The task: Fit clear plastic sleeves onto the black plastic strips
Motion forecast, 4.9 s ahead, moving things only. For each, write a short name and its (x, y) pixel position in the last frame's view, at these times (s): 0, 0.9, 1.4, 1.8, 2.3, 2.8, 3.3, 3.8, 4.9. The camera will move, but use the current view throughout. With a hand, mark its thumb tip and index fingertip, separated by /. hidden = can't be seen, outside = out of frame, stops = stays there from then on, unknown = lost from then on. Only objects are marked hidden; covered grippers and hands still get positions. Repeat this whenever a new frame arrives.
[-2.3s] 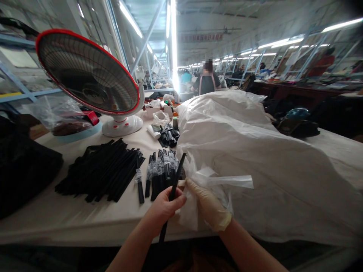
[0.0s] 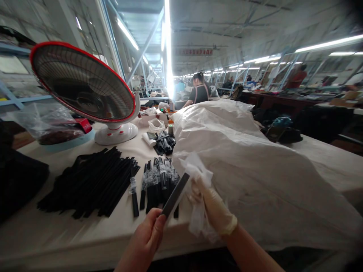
bunch of clear plastic sleeves: (200, 189) (189, 202) (196, 190) (190, 191) (196, 192) (183, 202) (191, 198) (185, 200) hidden
black plastic strip: (172, 202) (169, 199) (144, 183) (142, 186) (142, 186) hidden hidden hidden hidden
bunch of black plastic strips: hidden hidden hidden (118, 182) (112, 185) (162, 185) (166, 175) (169, 172) (171, 168)
left hand: (168, 213)/(169, 219) (160, 205)/(163, 214) (150, 180)/(147, 177) (128, 183)/(124, 180) (117, 182)/(115, 182) (175, 188)/(171, 185) (172, 182)/(170, 179) (171, 180)/(172, 178) (168, 177)/(170, 174)
right hand: (187, 186)/(181, 186) (182, 187)/(178, 194) (188, 187)/(184, 183) (184, 184)/(182, 186) (185, 190)/(184, 192) (168, 209)/(167, 201) (182, 195)/(175, 207) (172, 205)/(171, 217) unknown

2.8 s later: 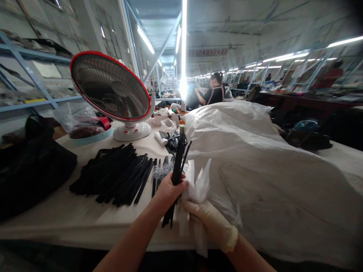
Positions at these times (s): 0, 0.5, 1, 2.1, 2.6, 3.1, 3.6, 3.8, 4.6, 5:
bunch of clear plastic sleeves: (197, 195) (204, 193) (198, 194) hidden (195, 193) (204, 190) (217, 174) (218, 175) (217, 177) (216, 178)
bunch of black plastic strips: (176, 178) (180, 170) (182, 167) (185, 163) (185, 161) (171, 177) (176, 212) (172, 209) (169, 208) (165, 208)
left hand: (189, 182)/(185, 179) (186, 176)/(184, 173) (185, 175)/(185, 173) (182, 172)/(184, 169) (182, 169)/(184, 165) (179, 174)/(176, 178) (184, 223)/(183, 238) (180, 219)/(176, 246) (179, 217)/(175, 223) (176, 218)/(171, 220)
right hand: (182, 199)/(181, 193) (195, 189)/(188, 200) (186, 196)/(184, 208) unknown

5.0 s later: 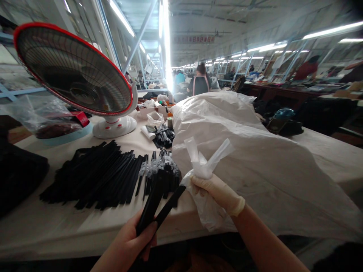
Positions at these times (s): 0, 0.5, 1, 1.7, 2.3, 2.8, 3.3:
bunch of clear plastic sleeves: (202, 172) (189, 185) (195, 182) (204, 177) (196, 186) (197, 183) hidden
bunch of black plastic strips: (150, 210) (161, 195) (156, 204) (139, 178) (173, 175) (162, 179) (168, 205)
left hand: (161, 219)/(157, 221) (170, 208)/(166, 210) (170, 210)/(164, 210) (148, 181)/(148, 184) (180, 178)/(176, 181) (172, 176)/(171, 182) (176, 214)/(171, 211)
right hand: (190, 177)/(194, 187) (175, 197)/(176, 194) unknown

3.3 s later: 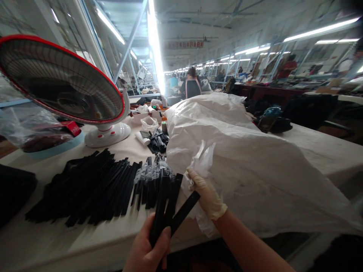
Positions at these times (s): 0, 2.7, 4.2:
bunch of clear plastic sleeves: hidden (191, 189) (199, 176)
bunch of black plastic strips: (163, 215) (134, 196) (151, 227)
left hand: (171, 225)/(167, 221) (141, 180)/(140, 181) (159, 224)/(159, 230)

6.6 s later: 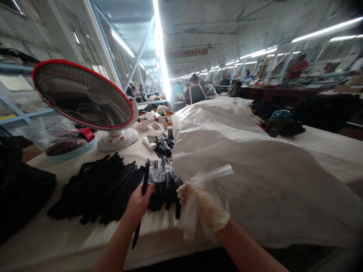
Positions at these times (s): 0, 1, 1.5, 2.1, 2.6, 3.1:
bunch of clear plastic sleeves: (196, 193) (188, 201) (195, 203) (198, 185) (201, 191) (190, 213)
bunch of black plastic strips: (142, 200) (162, 205) (160, 214) (167, 227) (162, 217) (162, 218)
left hand: (157, 187)/(155, 189) (176, 195)/(174, 200) (166, 196)/(169, 202) (174, 229)/(173, 242) (168, 220)/(168, 215) (169, 222)/(168, 212)
right hand: (187, 182)/(183, 189) (170, 206)/(168, 207) (183, 193)/(179, 201) (187, 184)/(185, 184) (178, 192)/(176, 192) (175, 201)/(168, 195)

